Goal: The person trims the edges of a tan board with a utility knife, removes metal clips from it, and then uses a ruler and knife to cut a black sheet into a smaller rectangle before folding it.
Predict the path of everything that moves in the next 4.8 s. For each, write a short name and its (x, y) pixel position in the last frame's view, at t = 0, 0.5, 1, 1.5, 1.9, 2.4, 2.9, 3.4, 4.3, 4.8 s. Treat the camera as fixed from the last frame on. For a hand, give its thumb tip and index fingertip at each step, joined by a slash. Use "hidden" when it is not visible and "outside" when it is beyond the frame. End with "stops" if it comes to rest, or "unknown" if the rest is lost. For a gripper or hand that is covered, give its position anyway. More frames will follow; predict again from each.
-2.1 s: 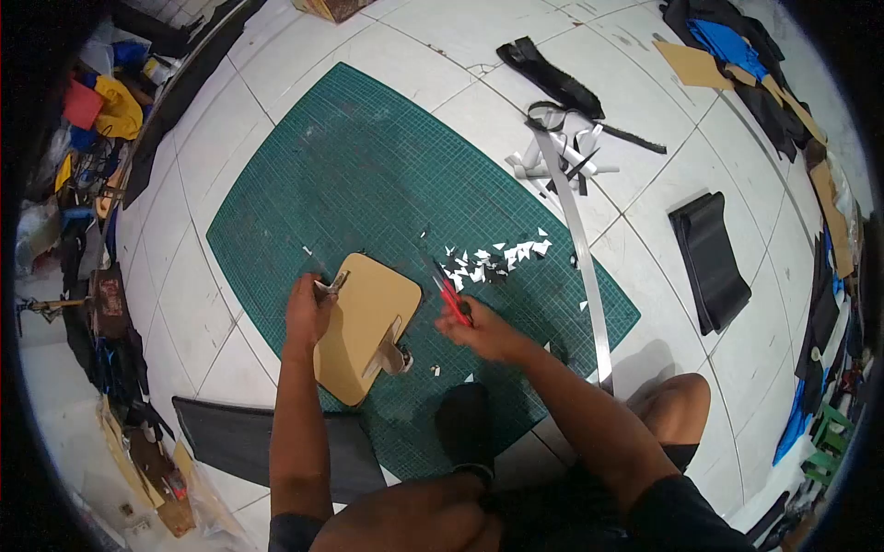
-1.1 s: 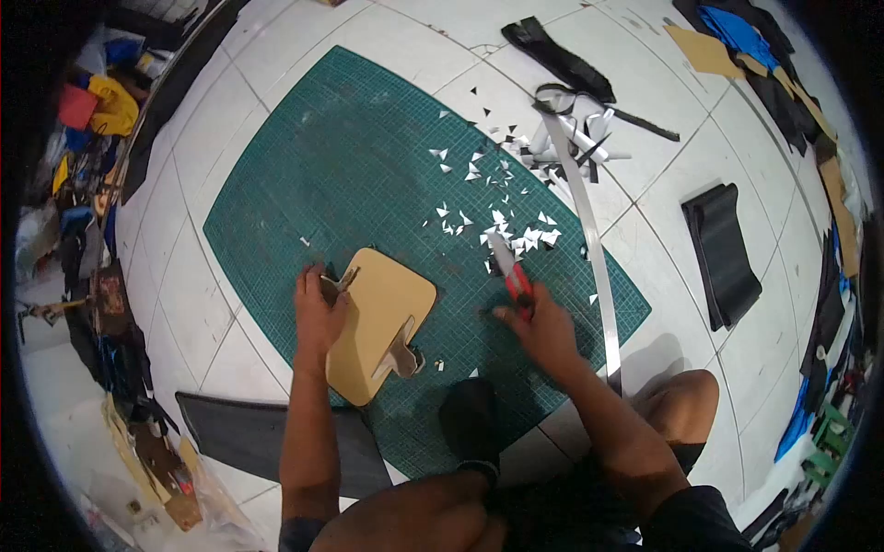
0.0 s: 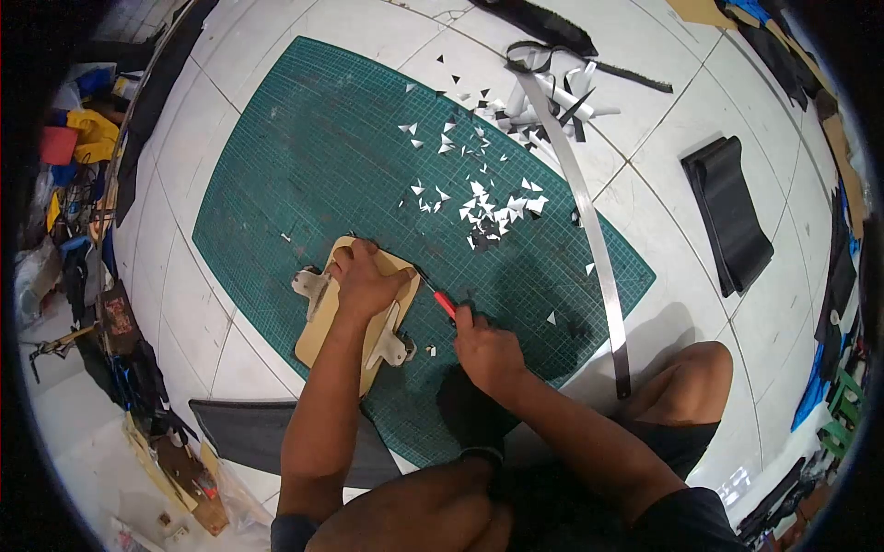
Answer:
tan board with metal clips and black sheets: (356, 313) (356, 313) (355, 315) (355, 314) (356, 314) (353, 316) (363, 314) (372, 314) (359, 264) (371, 254)
red utility knife: (442, 299) (439, 296) (449, 301) (445, 297) (445, 299) (472, 304) (462, 289) (443, 286) (448, 333) (437, 338)
left hand: (411, 276)/(369, 248) (410, 274)/(369, 249) (411, 276)/(369, 248) (410, 277)/(368, 248) (409, 275)/(370, 243) (369, 275)/(341, 246) (312, 281)/(295, 272) (317, 316)/(305, 320) (388, 242)/(390, 199) (382, 312)/(359, 253)
right hand: (460, 337)/(466, 315) (462, 322)/(462, 310) (471, 330)/(476, 317) (462, 333)/(469, 317) (468, 329)/(471, 315) (484, 336)/(495, 321) (473, 328)/(483, 316) (455, 322)/(464, 303) (473, 358)/(475, 342) (452, 366)/(456, 346)

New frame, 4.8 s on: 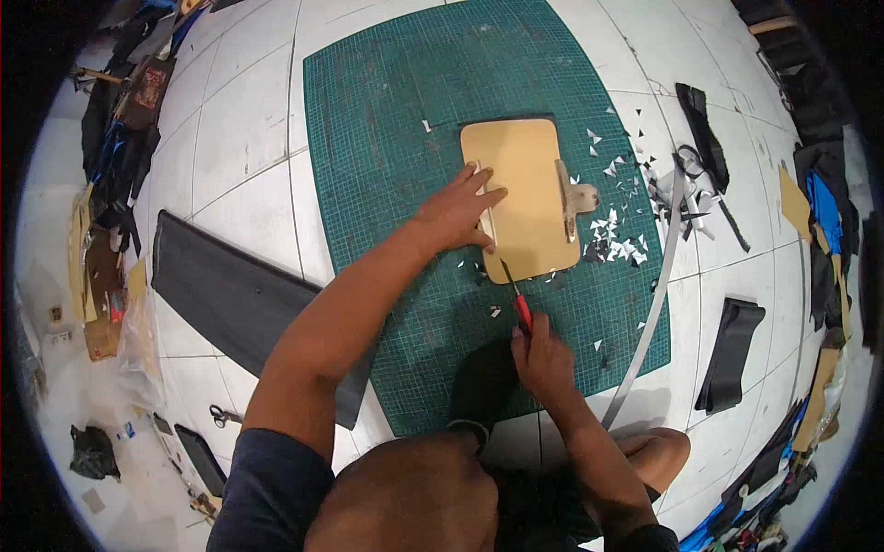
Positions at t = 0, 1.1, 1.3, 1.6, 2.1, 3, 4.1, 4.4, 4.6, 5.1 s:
tan board with metal clips and black sheets: (522, 200) (537, 190) (538, 190) (539, 190) (540, 191) (539, 191) (545, 191) (545, 191) (545, 191) (532, 188)
red utility knife: (521, 304) (526, 295) (526, 291) (528, 298) (547, 324) (536, 306) (637, 338) (611, 326) (633, 330) (675, 323)
left hand: (485, 252)/(503, 191) (506, 247)/(520, 181) unknown
right hand: (518, 334)/(532, 320) (524, 322)/(540, 310) (521, 319)/(537, 308) (527, 326)/(542, 318) (545, 346)/(561, 339) (538, 339)/(553, 332) (637, 343)/(621, 342) (600, 337)/(595, 332) (621, 334)/(613, 330) (653, 333)/(656, 334)

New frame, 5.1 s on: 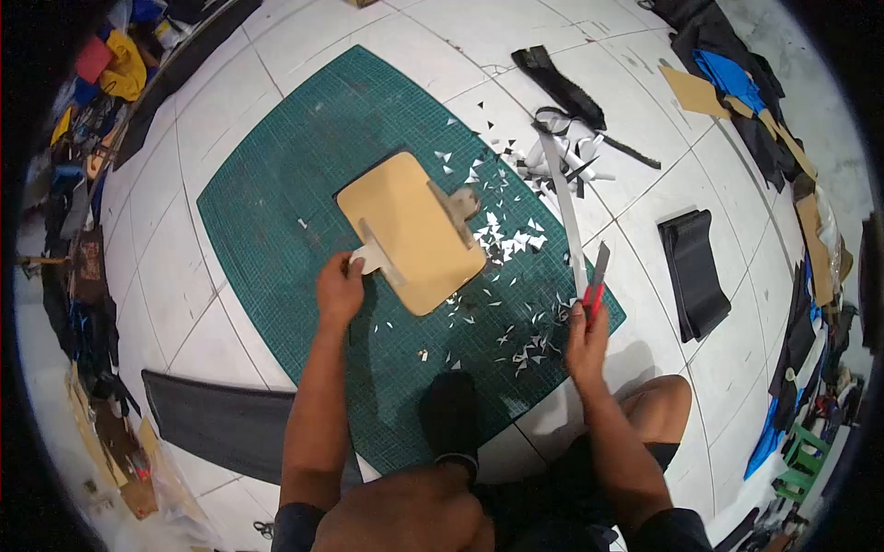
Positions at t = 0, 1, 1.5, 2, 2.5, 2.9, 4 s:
tan board with metal clips and black sheets: (410, 232) (385, 292) (392, 286) (392, 286) (389, 288) stops
red utility knife: (595, 286) (620, 337) (592, 368) (629, 416) (519, 346) (518, 352) (519, 357)
long metal ruler: (575, 253) (594, 261) (542, 265) (581, 290) (460, 271) stops
left hand: (362, 261)/(351, 256) (447, 310)/(441, 260) (457, 289)/(441, 241) (456, 286)/(438, 238) (445, 288)/(427, 242) (453, 290)/(431, 233) (453, 295)/(432, 232)
right hand: (575, 308)/(582, 305) (594, 352)/(605, 349) (565, 383)/(572, 375) (592, 433)/(601, 423) (506, 367)/(518, 366) (502, 370)/(513, 368) (497, 372)/(510, 371)

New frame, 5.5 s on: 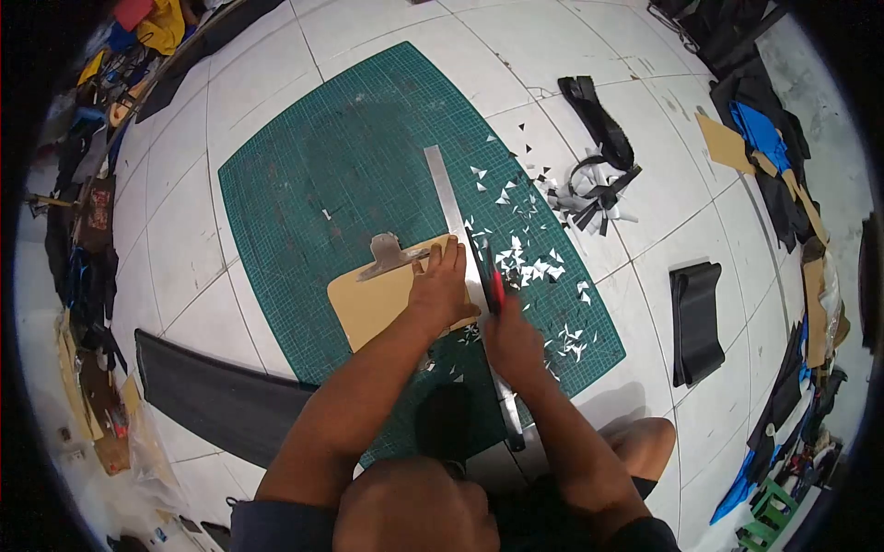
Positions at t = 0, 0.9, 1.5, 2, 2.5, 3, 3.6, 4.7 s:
red utility knife: (496, 280) (489, 300) (513, 348) (549, 228) (475, 257) (495, 314) (506, 294) (518, 359)
left hand: (474, 313)/(460, 245) (472, 316)/(461, 247) (474, 314)/(458, 245) (474, 314)/(459, 247) (466, 295)/(459, 246) (473, 313)/(460, 245) stops
right hand: (492, 322)/(506, 308) (489, 339)/(502, 323) (509, 384)/(524, 370) (520, 252)/(528, 247) (473, 287)/(487, 279) (500, 346)/(510, 332) (503, 329)/(519, 321) (522, 387)/(534, 376)

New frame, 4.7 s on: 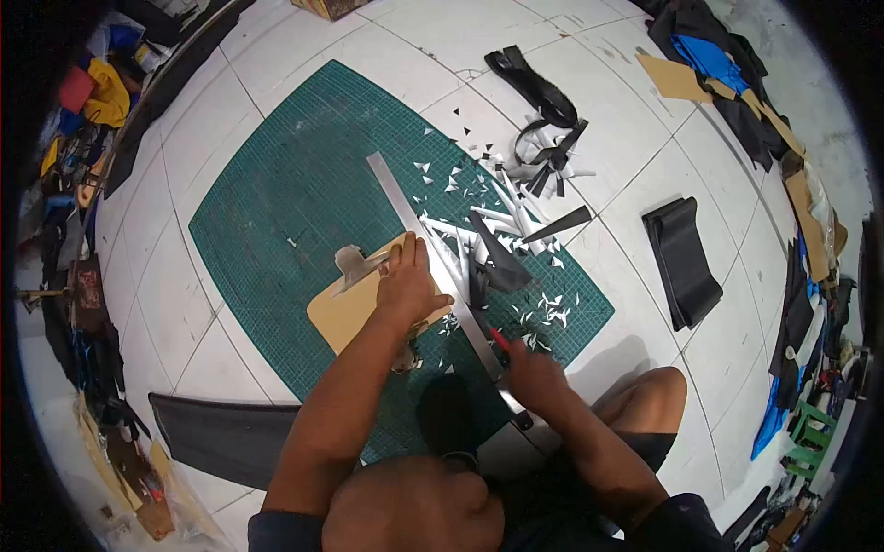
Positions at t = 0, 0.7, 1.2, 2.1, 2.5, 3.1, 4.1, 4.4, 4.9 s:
tan board with metal clips and black sheets: (378, 298) (379, 295) (379, 298) (387, 296) (357, 285) (359, 284) (376, 310) stops
red utility knife: (499, 338) (472, 309) (478, 285) (531, 293) (595, 291) (578, 288) (455, 291) (435, 269) (434, 270)
long metal ruler: (445, 287) (442, 284) (445, 285) (466, 255) (550, 212) (538, 223) (528, 242) stops
left hand: (447, 302)/(418, 240) (446, 304)/(418, 242) (450, 300)/(419, 241) (362, 269)/(336, 246) (390, 257)/(367, 229) (349, 248)/(320, 226) (394, 291)/(384, 261) (408, 281)/(407, 254) (406, 283)/(408, 253)
right hand: (509, 365)/(518, 351) (482, 344)/(490, 334) (480, 316)/(493, 308) (518, 317)/(532, 311) (563, 300)/(575, 300) (558, 300)/(572, 296) (461, 324)/(472, 306) (446, 303)/(454, 286) (445, 303)/(452, 287)

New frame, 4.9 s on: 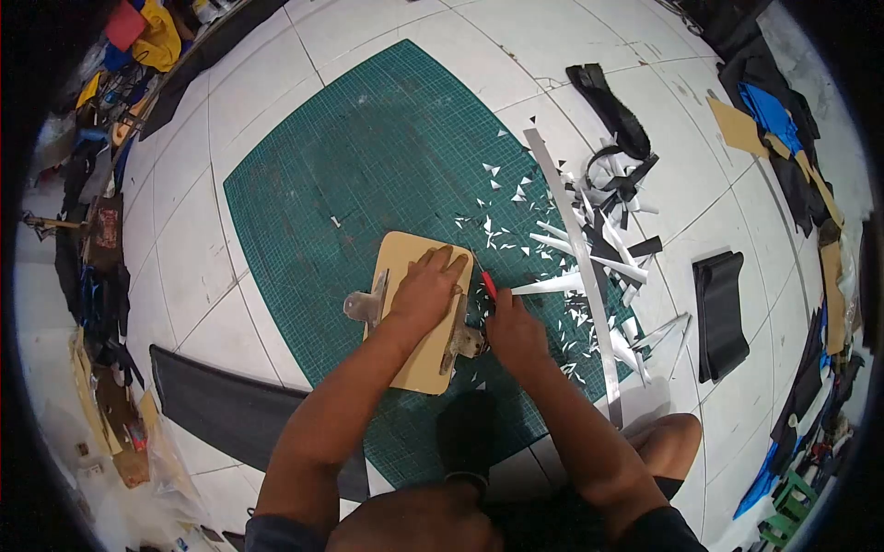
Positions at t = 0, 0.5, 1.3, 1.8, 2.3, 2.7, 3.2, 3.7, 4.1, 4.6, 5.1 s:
tan board with metal clips and black sheets: (418, 312) (419, 311) (418, 312) (419, 312) (402, 312) stops
red utility knife: (488, 282) (496, 294) (488, 281) (519, 303) (507, 292) (483, 308) (480, 314) (476, 312) (473, 308) (493, 330) (477, 313)
left hand: (456, 289)/(463, 258) (456, 289)/(462, 257) (455, 290)/(464, 258) (457, 290)/(464, 258) (375, 314)/(355, 286) (397, 284)/(389, 270) (453, 285)/(430, 280) stops
right hand: (492, 317)/(504, 302) (502, 332)/(512, 317) (492, 317)/(503, 301) (515, 338)/(528, 328) (507, 325)/(518, 314) (488, 345)/(499, 332) (491, 348)/(498, 333) (492, 342)/(498, 334) (488, 336)/(493, 331) (502, 362)/(511, 352) (486, 347)/(497, 335)

